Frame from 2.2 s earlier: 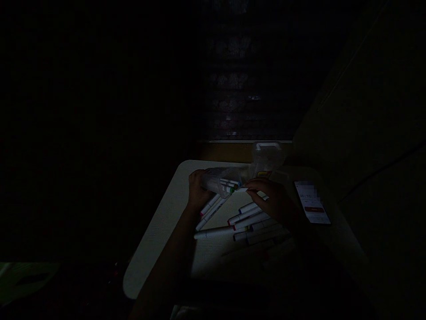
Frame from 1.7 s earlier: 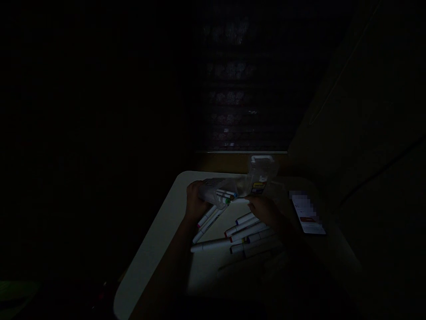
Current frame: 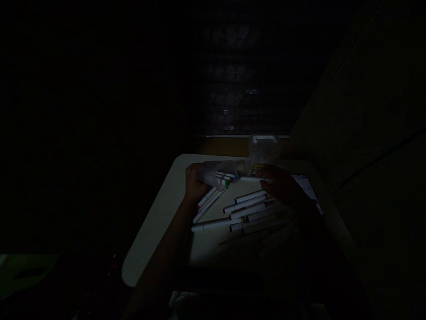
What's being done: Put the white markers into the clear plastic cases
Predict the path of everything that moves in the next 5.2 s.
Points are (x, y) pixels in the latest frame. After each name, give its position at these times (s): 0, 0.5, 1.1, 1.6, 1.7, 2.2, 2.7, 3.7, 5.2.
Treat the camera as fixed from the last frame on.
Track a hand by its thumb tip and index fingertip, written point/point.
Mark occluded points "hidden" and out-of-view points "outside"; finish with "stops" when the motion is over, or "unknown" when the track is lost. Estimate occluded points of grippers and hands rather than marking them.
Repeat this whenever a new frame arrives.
white marker with purple cap: (254, 180) (259, 172) (239, 183) (225, 186) (225, 186) (224, 186) (215, 182) stops
right hand: (263, 181)/(255, 177) (278, 168)/(277, 161) (243, 185)/(238, 181) (237, 194)/(232, 191) (237, 193)/(233, 192) (239, 193)/(235, 192) (240, 196)/(237, 199) (232, 206)/(226, 206) unknown

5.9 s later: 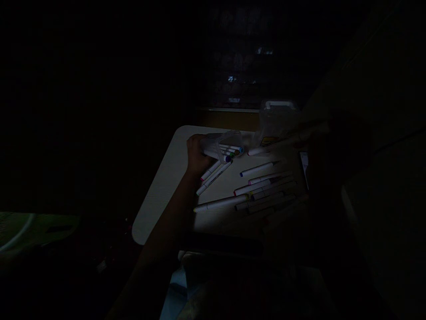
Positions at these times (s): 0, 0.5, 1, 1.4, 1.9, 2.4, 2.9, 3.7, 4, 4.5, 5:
white marker with red cap: (281, 144) (255, 143) (243, 146) (229, 144) stops
white marker with green cap: (213, 179) (213, 179) (213, 179) (213, 179) (213, 179) (220, 176) (225, 175) (252, 162) (261, 159) (268, 139) (248, 145)
right hand: (307, 134)/(312, 114) (265, 148)/(263, 139) (257, 151)/(252, 149) (256, 153)/(250, 152) (241, 174)/(233, 168) (237, 177)/(228, 171) (239, 172)/(236, 171) (265, 153)/(260, 142) (278, 146)/(276, 131) (290, 137)/(290, 129) (261, 151)/(257, 143)

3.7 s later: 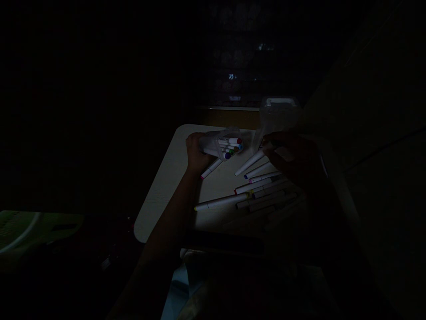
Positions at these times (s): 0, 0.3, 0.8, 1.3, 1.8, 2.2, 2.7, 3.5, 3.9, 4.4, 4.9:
white marker with green cap: (253, 160) (262, 157) (268, 137) (249, 143) (225, 144) (225, 144) (225, 144) (225, 144) (224, 144) (224, 145) hidden
white marker with yellow cap: (222, 202) (222, 202) (222, 202) (222, 202) (222, 202) (222, 202) (222, 202) (234, 183) (241, 172) (263, 152) (249, 145)
right hand: (266, 151)/(261, 140) (278, 144)/(277, 129) (291, 135)/(291, 126) (262, 149)/(258, 141) (262, 151)/(255, 150) (245, 181)/(241, 181) (245, 196)/(242, 196) (251, 179)/(247, 179) (250, 168)/(244, 166) (282, 148)/(279, 142) (263, 152)/(259, 148)

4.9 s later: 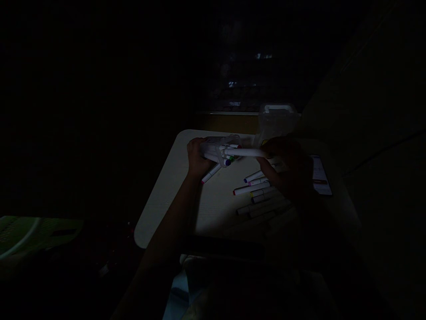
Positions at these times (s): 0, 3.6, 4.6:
white marker with pink cap: (212, 173) (250, 148) (228, 153)
right hand: (262, 157)/(258, 153) (278, 144)/(279, 140) (248, 157)/(241, 154)

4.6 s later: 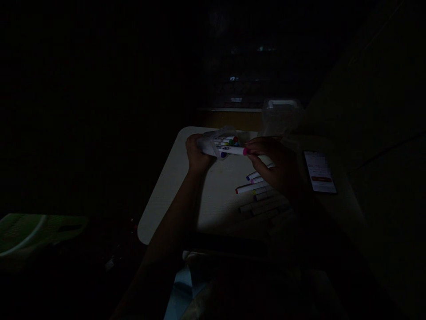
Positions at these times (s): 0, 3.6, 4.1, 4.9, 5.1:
white marker with pink cap: (230, 150) (215, 147) (217, 150) stops
white marker with magenta cap: hidden (281, 138) (258, 137) (228, 141) (228, 141)
right hand: (251, 154)/(244, 151) (299, 141)/(303, 123) (274, 145)/(276, 138) (262, 148)/(254, 148) (261, 149)/(253, 149)

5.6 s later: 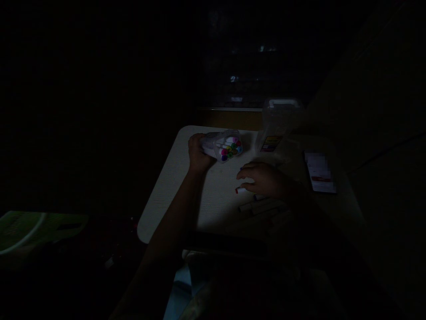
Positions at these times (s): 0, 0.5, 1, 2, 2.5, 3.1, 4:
white marker with dark cap: hidden (256, 213) (252, 211) (264, 167) (278, 136) (253, 141) (226, 143)
right hand: (243, 184)/(237, 182) (228, 220)/(230, 222) (222, 216)/(223, 218) (273, 164)/(266, 152) (297, 140)/(297, 130) (267, 150)/(268, 146) (256, 153)/(251, 152)

